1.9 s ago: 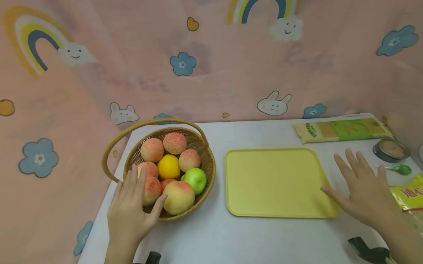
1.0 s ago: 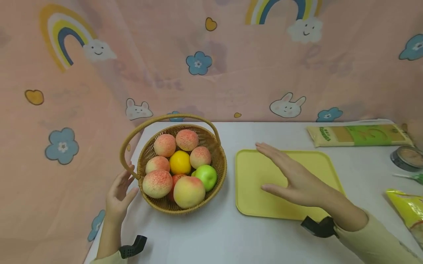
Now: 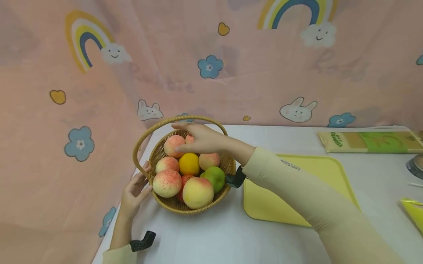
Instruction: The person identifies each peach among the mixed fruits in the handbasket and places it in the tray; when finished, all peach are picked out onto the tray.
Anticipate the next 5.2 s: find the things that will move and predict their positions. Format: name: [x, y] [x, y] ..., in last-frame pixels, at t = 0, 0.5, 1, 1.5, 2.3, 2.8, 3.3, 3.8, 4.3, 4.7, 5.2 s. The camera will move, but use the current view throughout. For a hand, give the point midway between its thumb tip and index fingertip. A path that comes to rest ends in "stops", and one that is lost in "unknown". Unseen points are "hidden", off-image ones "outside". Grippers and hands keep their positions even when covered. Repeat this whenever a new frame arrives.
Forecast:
small pink speckled peach: [174, 146] [174, 146] [174, 146] [175, 145] [174, 145] [174, 145] [172, 143] [173, 142] [181, 148] [207, 154] [256, 153]
right hand: [180, 136] [179, 137] [182, 140] [183, 144] [182, 143] [180, 143] [179, 142] [178, 140] [187, 147] [214, 152] [262, 151]

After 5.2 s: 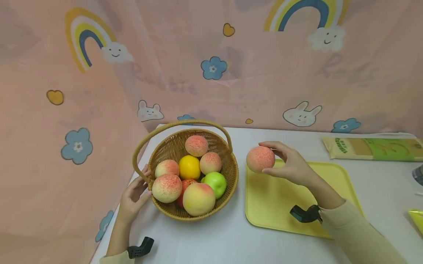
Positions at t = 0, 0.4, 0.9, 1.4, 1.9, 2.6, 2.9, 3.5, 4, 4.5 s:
small pink speckled peach: [260, 159] [266, 164] stops
right hand: [266, 157] [270, 163] [269, 164] [272, 162] [268, 155] [219, 152] [197, 143] [189, 132] [195, 137] [200, 141]

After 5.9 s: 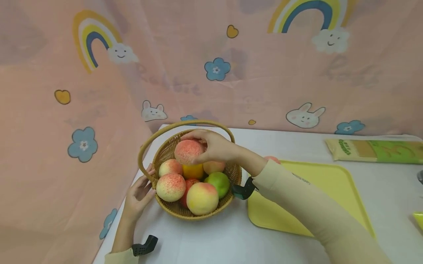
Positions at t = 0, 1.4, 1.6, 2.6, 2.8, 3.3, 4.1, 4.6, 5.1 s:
oval red speckled peach: [189, 152] [292, 156] [300, 161] [299, 169] stops
right hand: [193, 150] [295, 153] [303, 158] [304, 164] [306, 161] [288, 156] [212, 151] [188, 159] [177, 172]

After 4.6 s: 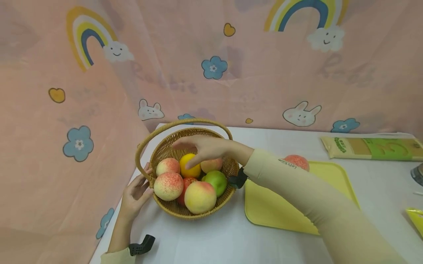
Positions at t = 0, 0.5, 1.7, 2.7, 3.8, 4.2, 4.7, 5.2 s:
large speckled yellow-pink peach: [169, 186] [169, 186] [169, 184] [177, 167] [274, 156] [316, 158] [334, 169] [333, 169]
right hand: [185, 157] [174, 171] [176, 180] [181, 164] [278, 153] [320, 154] [337, 164] [338, 164]

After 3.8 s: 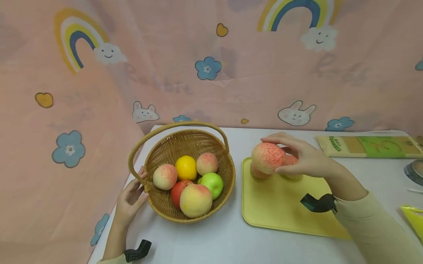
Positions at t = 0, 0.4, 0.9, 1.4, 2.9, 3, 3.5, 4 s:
large speckled yellow-pink peach: [268, 158] [311, 158] [329, 169] stops
right hand: [273, 154] [315, 154] [332, 163] [333, 163] [277, 160] [266, 161] [205, 163] [176, 157]

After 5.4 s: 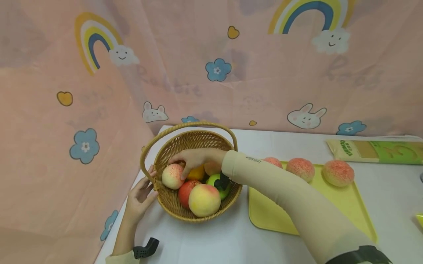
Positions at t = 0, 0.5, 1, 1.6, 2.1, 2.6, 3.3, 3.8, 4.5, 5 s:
round pink and cream peach: [173, 176] [173, 177] [173, 176] [174, 168] [189, 166] [238, 170] [271, 200] [271, 203] stops
right hand: [180, 172] [180, 174] [180, 175] [179, 167] [192, 165] [242, 169] [275, 195] [274, 199] [270, 189] [245, 179]

